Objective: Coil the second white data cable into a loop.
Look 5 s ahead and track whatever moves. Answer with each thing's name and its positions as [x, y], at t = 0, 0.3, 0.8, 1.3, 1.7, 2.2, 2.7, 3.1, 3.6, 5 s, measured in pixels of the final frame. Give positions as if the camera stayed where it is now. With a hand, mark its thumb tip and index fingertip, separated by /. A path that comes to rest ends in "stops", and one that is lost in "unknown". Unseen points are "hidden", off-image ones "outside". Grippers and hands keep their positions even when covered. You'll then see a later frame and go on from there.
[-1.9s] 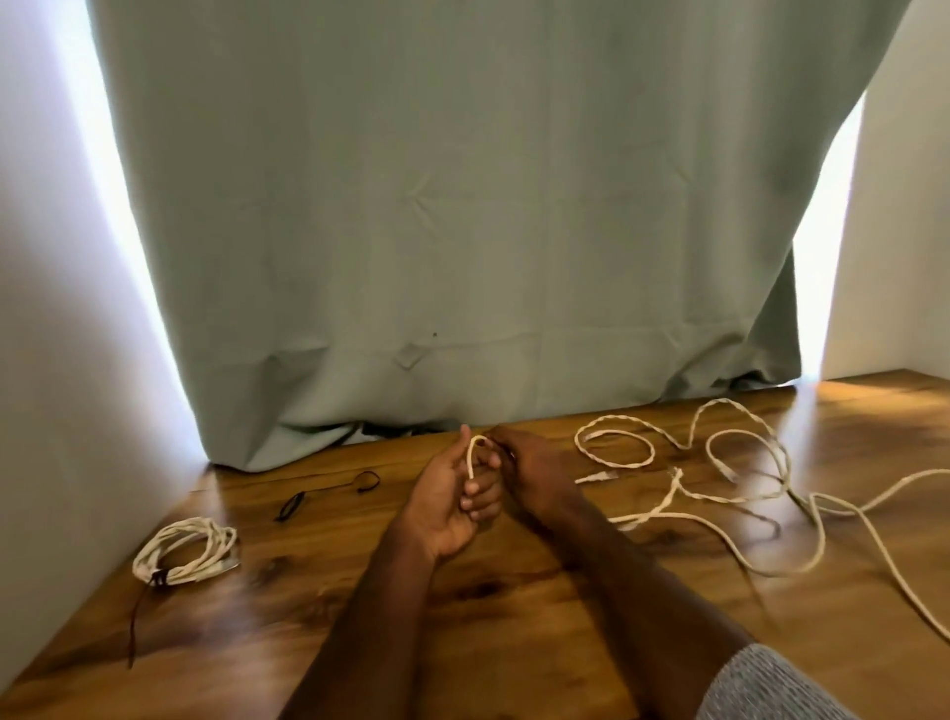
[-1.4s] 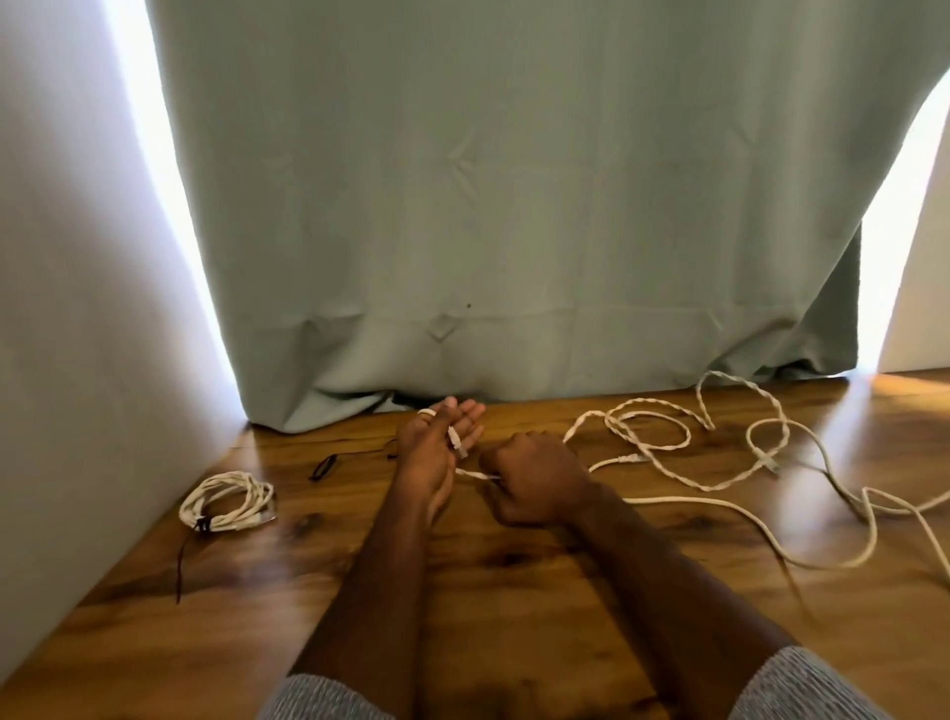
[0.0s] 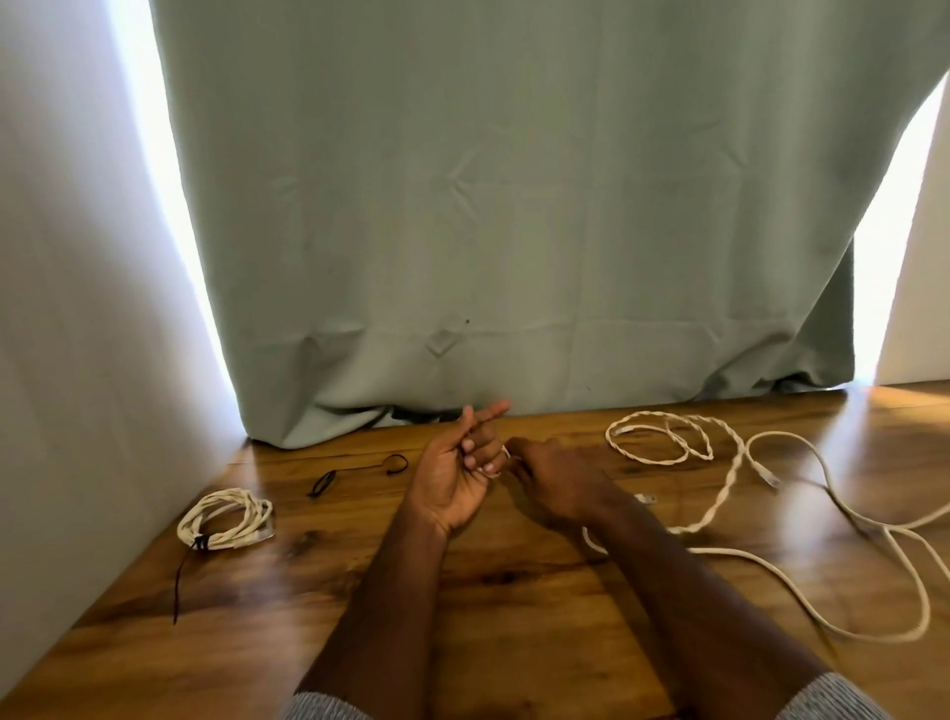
twisted white data cable: [690, 442] [665, 441] [651, 435] [657, 433] [521, 426] [534, 446] [533, 442] [538, 456] [478, 438] [508, 466]
left hand: [474, 407]/[511, 408] [465, 408]/[485, 399] [501, 431]/[509, 424] [531, 436]/[531, 481] [505, 416]/[517, 454] [501, 399]/[523, 434] [503, 403]/[530, 438] [520, 413]/[539, 435] [442, 389]/[460, 389] [514, 448]/[527, 461]
right hand: [508, 461]/[508, 466] [498, 492]/[502, 483] [521, 482]/[516, 468] [516, 433]/[508, 433] [518, 426]/[498, 419] [517, 405]/[507, 407] [526, 409]/[516, 407] [529, 409]/[515, 406] [500, 463]/[513, 471] [530, 455]/[523, 450]

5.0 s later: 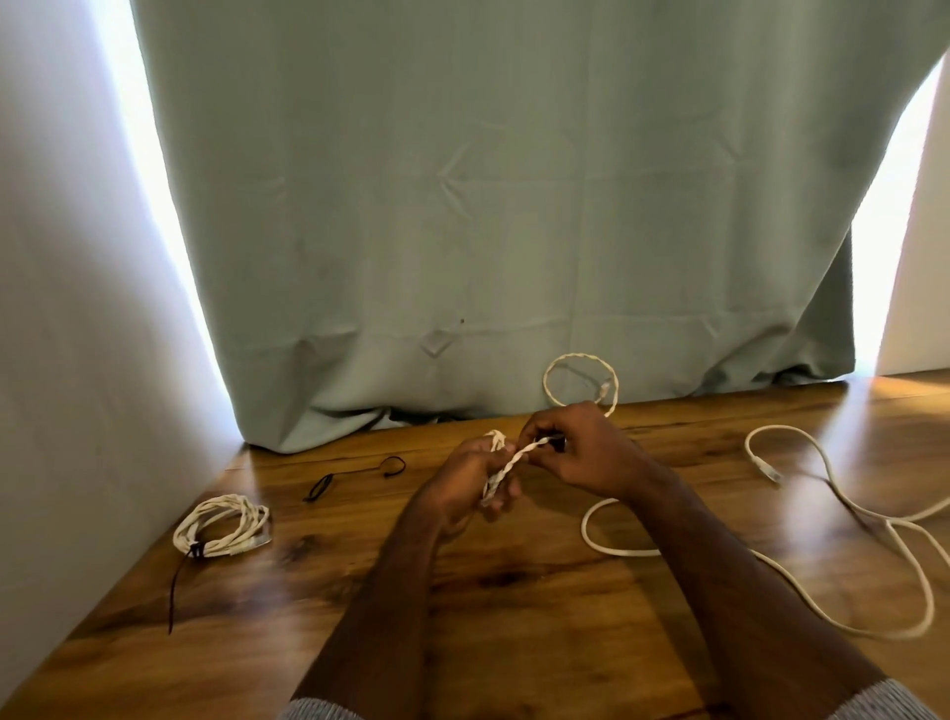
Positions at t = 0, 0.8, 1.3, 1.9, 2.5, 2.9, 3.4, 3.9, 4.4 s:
twisted white data cable: [505, 466] [523, 480] [503, 424] [479, 429] [456, 441] [469, 420] [500, 445] [496, 408] [487, 421]
left hand: [511, 448]/[524, 460] [517, 432]/[512, 470] [471, 397]/[492, 426] [439, 399]/[467, 423] [438, 403]/[457, 400] [486, 419]/[495, 415] [506, 405]/[522, 458] [456, 378]/[478, 421] [437, 388]/[475, 408]
right hand: [526, 454]/[518, 450] [512, 437]/[501, 442] [542, 419]/[538, 434] [521, 416]/[528, 417] [487, 486]/[498, 477] [496, 474]/[516, 481] [511, 426]/[505, 417] [532, 397]/[515, 397] [511, 441]/[493, 434]

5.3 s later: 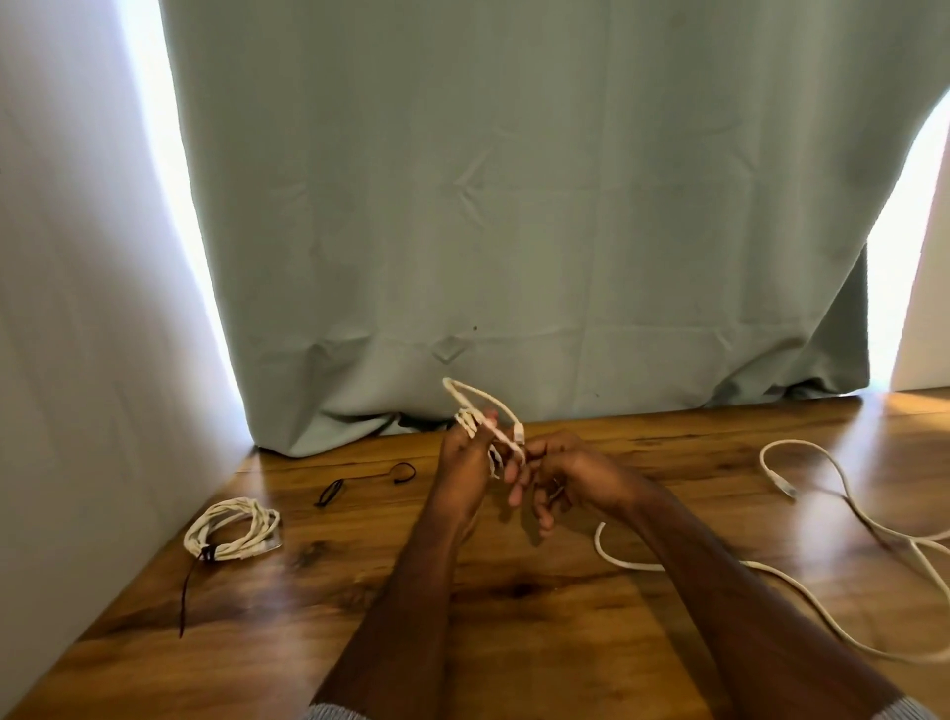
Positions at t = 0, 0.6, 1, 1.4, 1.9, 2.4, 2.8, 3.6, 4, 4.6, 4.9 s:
twisted white data cable: [481, 426] [521, 450] [534, 469] [514, 451] [497, 431] [471, 429] [466, 441] [524, 451] [529, 466] [541, 481] [512, 477]
left hand: [492, 415]/[510, 425] [500, 411]/[533, 466] [510, 415]/[509, 461] [476, 408]/[504, 447] [448, 399]/[470, 425] [445, 406]/[446, 410] [447, 407]/[470, 409] [509, 408]/[556, 457] [499, 405]/[549, 470] [528, 438]/[530, 469] [515, 427]/[528, 465]
right hand: [527, 475]/[506, 483] [533, 431]/[549, 427] [524, 427]/[514, 445] [519, 436]/[507, 431] [555, 429]/[542, 432] [530, 482]/[513, 480] [497, 484]/[501, 516] [522, 417]/[530, 437] [528, 437]/[518, 429] [543, 433]/[529, 446] [529, 399]/[532, 456]

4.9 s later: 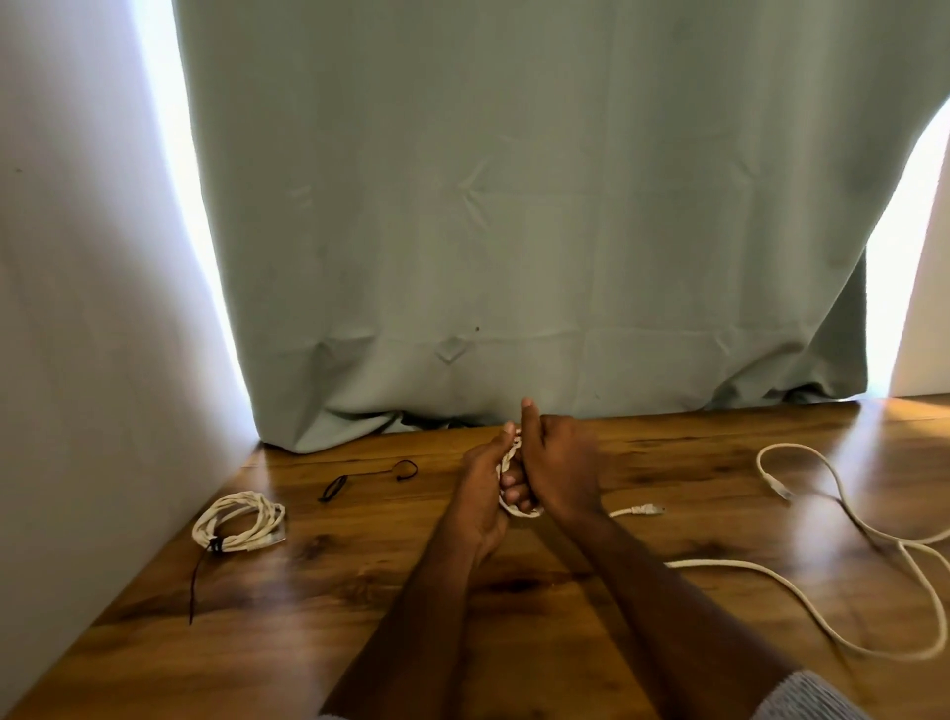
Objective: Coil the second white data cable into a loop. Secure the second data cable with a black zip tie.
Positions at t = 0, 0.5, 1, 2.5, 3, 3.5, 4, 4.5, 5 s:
twisted white data cable: [511, 475] [396, 465] [290, 474] [499, 484] [499, 484] [509, 503] [498, 501] [461, 463] [470, 455]
black zip tie: [334, 488] [334, 488] [333, 487] [500, 421] [496, 416] [554, 443] [578, 384] [501, 506] [471, 482]
left hand: [514, 426]/[526, 464] [379, 442]/[398, 465] [246, 453]/[270, 462] [489, 432]/[496, 432] [489, 434]/[502, 437] [519, 453]/[534, 457] [503, 449]/[515, 437] [426, 431]/[431, 427] [440, 425]/[455, 430]
right hand: [528, 400]/[531, 455] [411, 420]/[405, 462] [360, 495]/[330, 478] [501, 438]/[511, 424] [512, 440]/[516, 422] [559, 432]/[555, 435] [579, 385]/[576, 383] [481, 479]/[485, 487] [476, 477]/[475, 486]

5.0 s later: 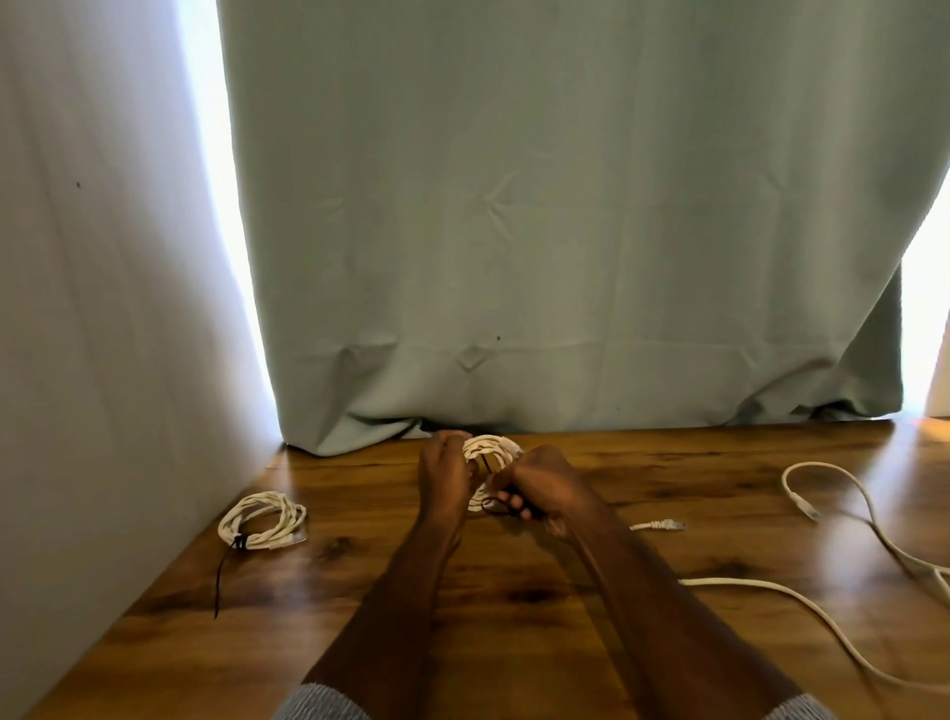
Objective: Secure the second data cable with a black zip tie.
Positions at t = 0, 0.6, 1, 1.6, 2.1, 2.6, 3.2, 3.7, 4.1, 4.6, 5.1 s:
twisted white data cable: [490, 463] [500, 476] [524, 488] [536, 508] [508, 498] [496, 505] [517, 501] [526, 500] [518, 501] [536, 501] [537, 499]
black zip tie: [491, 490] [499, 482] [518, 479] [580, 439] [506, 450] [494, 445] [520, 446] [546, 441] [527, 433] [554, 434] [557, 432]
left hand: [461, 432]/[476, 438] [487, 433]/[502, 448] [517, 439]/[532, 460] [533, 457]/[540, 487] [495, 451]/[509, 471] [488, 453]/[505, 466] [508, 449]/[528, 465] [528, 448]/[532, 454] [510, 456]/[512, 464] [534, 456]/[532, 468] [535, 454]/[539, 468]
right hand: [495, 485]/[494, 494] [520, 432]/[521, 447] [531, 429]/[523, 431] [629, 409]/[627, 402] [521, 451]/[520, 458] [499, 455]/[499, 456] [505, 443]/[507, 447] [517, 440]/[519, 444] [518, 447]/[536, 428] [537, 439]/[536, 440] [541, 434]/[539, 438]

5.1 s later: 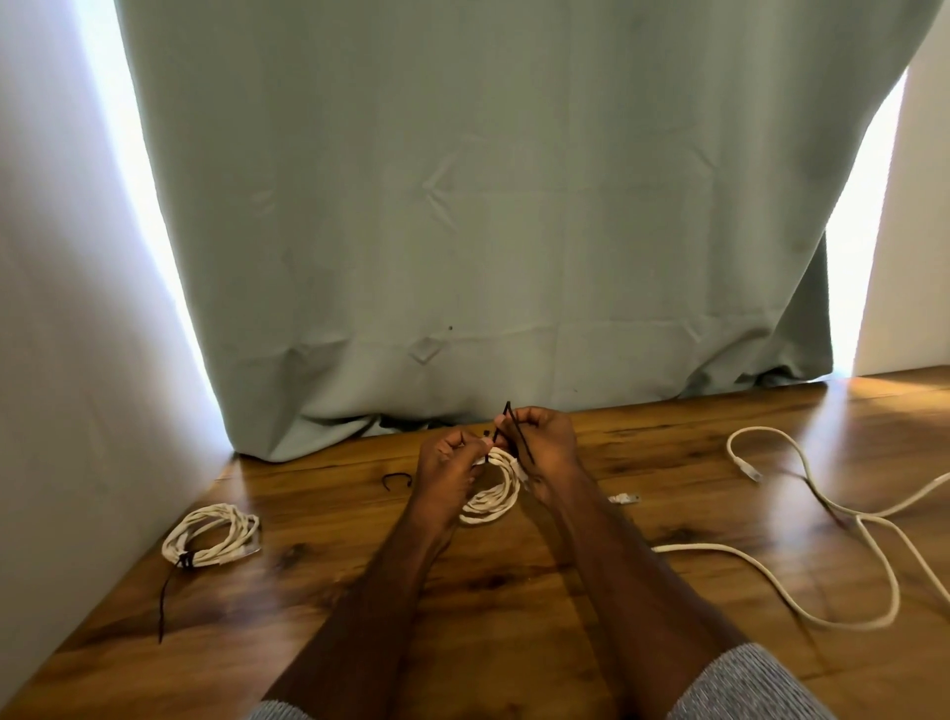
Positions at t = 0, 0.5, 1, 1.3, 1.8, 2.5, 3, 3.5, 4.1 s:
twisted white data cable: [493, 487] [483, 480] [481, 488] [470, 501] [459, 486] [462, 483] [456, 481] [460, 483] [476, 487]
black zip tie: [511, 419] [496, 404] [462, 441] [442, 451] [435, 450] [454, 429] [459, 450] [458, 446] [481, 427]
left hand: [490, 442]/[492, 455] [467, 438]/[461, 451] [457, 447]/[464, 454] [445, 452]/[455, 453] [433, 443]/[446, 441] [439, 441]/[450, 444] [438, 441]/[449, 441] [444, 438]/[454, 441] [464, 440]/[476, 444]
right hand: [496, 422]/[494, 426] [490, 404]/[490, 407] [463, 425]/[464, 423] [445, 450]/[442, 446] [457, 454]/[450, 436] [459, 434]/[471, 409] [446, 469]/[452, 437] [454, 482]/[448, 448] [475, 447]/[465, 449]

